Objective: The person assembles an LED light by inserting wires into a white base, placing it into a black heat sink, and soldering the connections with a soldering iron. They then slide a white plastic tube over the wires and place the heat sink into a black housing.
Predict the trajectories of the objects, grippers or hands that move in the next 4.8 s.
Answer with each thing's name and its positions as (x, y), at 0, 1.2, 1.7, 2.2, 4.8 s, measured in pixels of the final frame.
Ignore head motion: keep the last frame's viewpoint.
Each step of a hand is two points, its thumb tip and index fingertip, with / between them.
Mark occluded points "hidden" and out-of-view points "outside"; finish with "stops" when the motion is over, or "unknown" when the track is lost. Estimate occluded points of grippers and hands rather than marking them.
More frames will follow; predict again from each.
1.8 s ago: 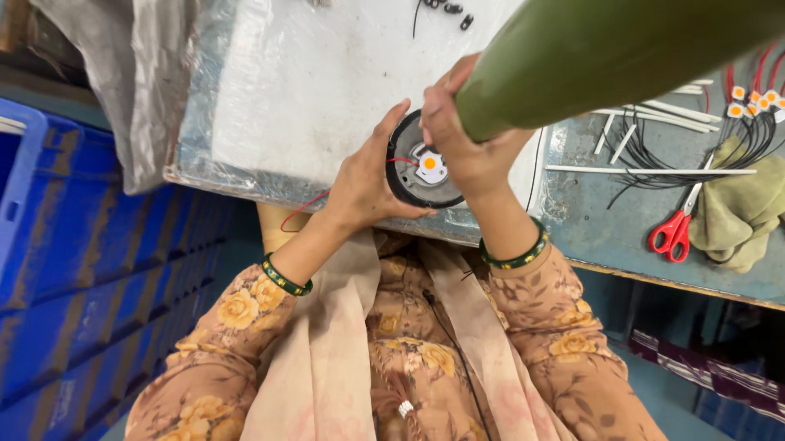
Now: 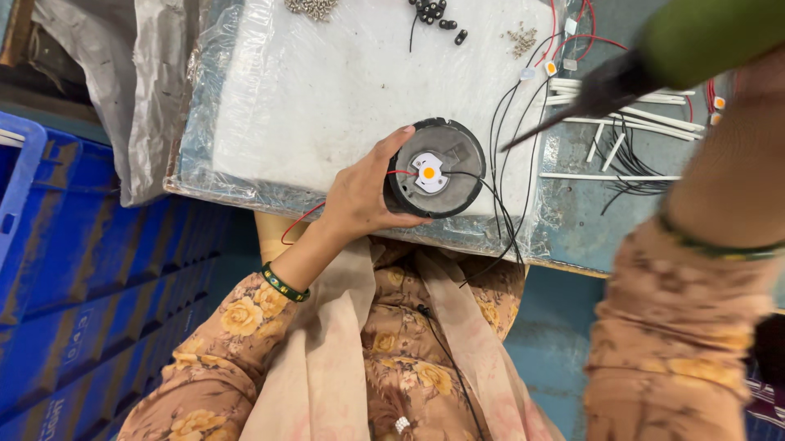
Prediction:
green electric screwdriver: hidden (563, 72) (570, 101) (679, 72) hidden
left hand: (425, 221)/(405, 130) (427, 220)/(410, 135) (424, 223)/(409, 141) (435, 228)/(440, 195) (416, 213)/(432, 206)

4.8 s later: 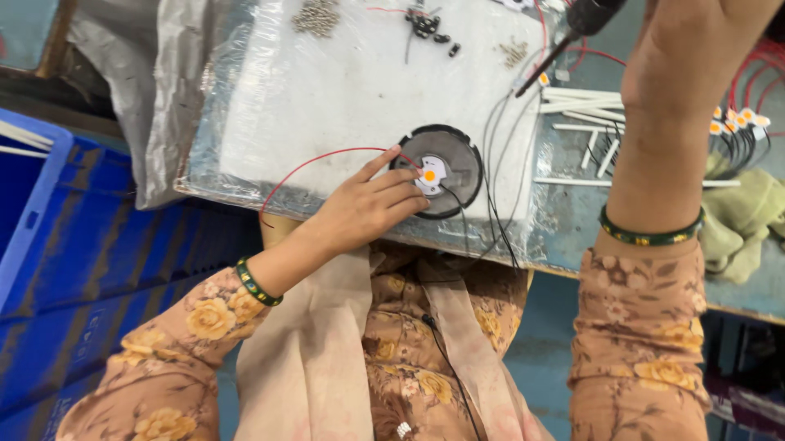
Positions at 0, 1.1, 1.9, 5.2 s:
green electric screwdriver: hidden (710, 13) (737, 114) (701, 142)
left hand: (406, 209)/(421, 202) (299, 31)/(295, 19) (300, 61)/(301, 56) unknown

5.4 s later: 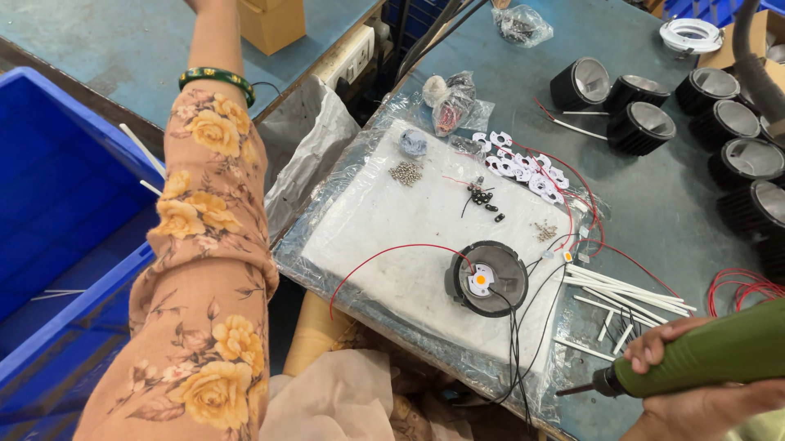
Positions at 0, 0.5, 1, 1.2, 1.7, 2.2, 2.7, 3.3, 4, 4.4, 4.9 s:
green electric screwdriver: (711, 355) (707, 354) (721, 351) (732, 341) (722, 327) (715, 324) (726, 304) (763, 269) (737, 260) (684, 249) (659, 248)
right hand: outside/(667, 361) (775, 415)/(664, 367) outside/(667, 362) outside/(666, 360) outside/(663, 343) (784, 385)/(662, 342) outside/(661, 325) outside/(713, 266) outside/(695, 255) (735, 318)/(606, 237) (671, 300)/(575, 234)

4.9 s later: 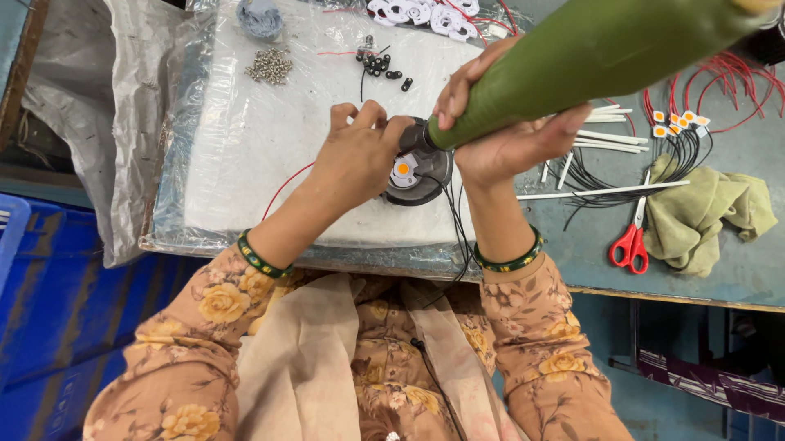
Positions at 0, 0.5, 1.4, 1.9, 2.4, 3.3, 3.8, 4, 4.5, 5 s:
green electric screwdriver: (583, 59) (533, 3) (528, 22) (620, 92) (584, 100) (576, 106) (563, 86) (533, 80) hidden hidden
round black finned heat sink with LED: (413, 165) (405, 156) (402, 153) (403, 163) (401, 162) (400, 154) (400, 169) stops
red LED lead wire: (292, 178) (292, 178) (292, 178) (292, 178) (292, 178) (292, 178) (292, 178) (292, 178) (320, 178) (301, 222)
left hand: (385, 152)/(402, 119) (400, 208)/(379, 116) (404, 202)/(381, 113) (401, 211)/(381, 122) (404, 211)/(384, 121) (404, 210)/(384, 119) (403, 209)/(381, 119) (401, 217)/(377, 119) (320, 198)/(317, 167) (303, 227)/(313, 203)
right hand: (602, 122)/(487, 75) (583, 51)/(452, 48) (567, 64)/(437, 62) (747, 159)/(561, 100) (673, 167)/(519, 109) (497, 111)/(513, 109) (516, 85)/(530, 80) (573, 12)/(594, 19) (536, 97)/(567, 74) (441, 230)/(433, 219)

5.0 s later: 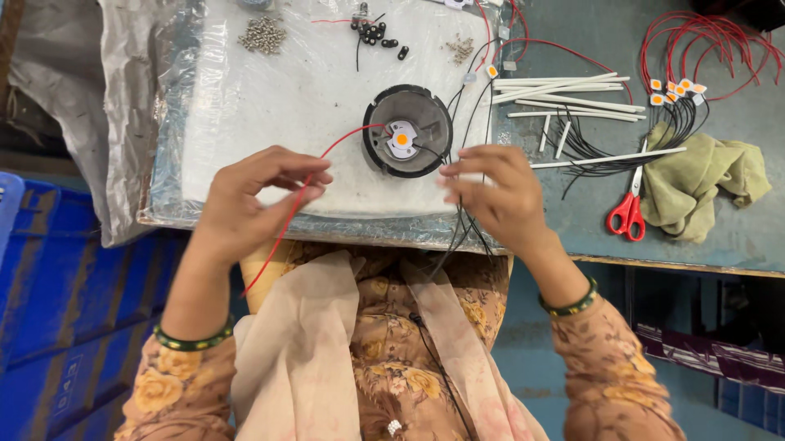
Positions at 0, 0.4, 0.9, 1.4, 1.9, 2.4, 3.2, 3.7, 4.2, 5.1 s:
red LED lead wire: (313, 174) (376, 190) (426, 160) (486, 150) (485, 151) (480, 118) (486, 115) stops
black LED lead wire: (454, 181) (395, 194) (429, 167) (508, 153) (500, 157) (497, 116) stops
left hand: (311, 190)/(320, 166) (374, 185)/(382, 151) (390, 183)/(389, 167) (428, 195)/(435, 182) (391, 196)/(392, 188) (400, 193)/(353, 97) (391, 188)/(371, 113) stops
right hand: (448, 193)/(440, 180) (385, 162)/(355, 132) (454, 181)/(445, 171) (445, 201)/(446, 189) (428, 208)/(430, 198) (426, 157)/(429, 152) (414, 153)/(421, 149) (408, 153)/(416, 150) (401, 144)/(409, 139) (400, 152)/(412, 147)

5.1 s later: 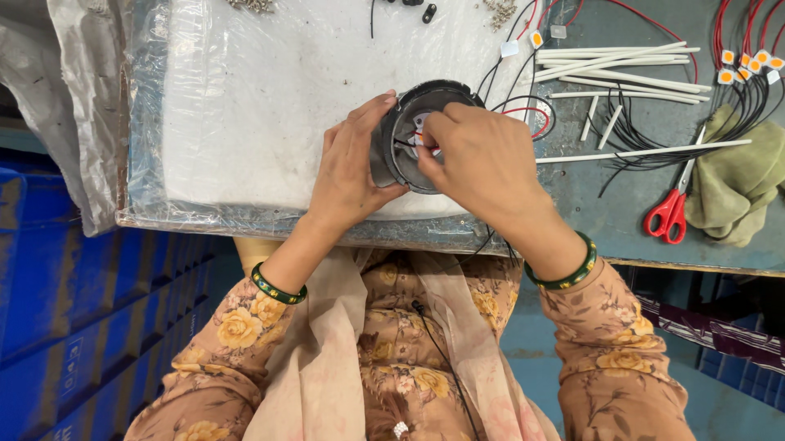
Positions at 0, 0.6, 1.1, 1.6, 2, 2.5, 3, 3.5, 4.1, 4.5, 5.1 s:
round black finned heat sink with LED: (429, 137) (426, 136) (424, 137) (430, 137) (471, 160) (477, 163) (466, 169) (503, 167) (427, 161) (414, 167) (418, 170)
red LED lead wire: (532, 110) (537, 111) (527, 106) (521, 118) (523, 156) (431, 153) (430, 156) (467, 160) (466, 148) (458, 121) (479, 98)
black LED lead wire: (542, 100) (541, 98) (532, 100) (530, 113) (494, 190) (420, 143) (420, 147) (465, 157) (470, 156) (349, 189) (349, 189)
left hand: (407, 185)/(389, 102) (408, 183)/(387, 102) (408, 184)/(383, 101) (409, 190)/(390, 102) (451, 215)/(444, 128) (434, 165)/(436, 153) (432, 166)/(433, 163) (454, 162)/(442, 144) (390, 123)/(333, 99) (335, 118)/(261, 95) (367, 228)/(361, 198)
right hand: (421, 148)/(436, 143) (407, 132)/(425, 128) (402, 139)/(420, 134) (414, 159)/(408, 145) (480, 184)/(483, 174) (480, 183)/(489, 173) (441, 235)/(476, 136) (451, 221)/(550, 115) (379, 201)/(456, 128) (373, 205)/(439, 136) (378, 210)/(438, 138)

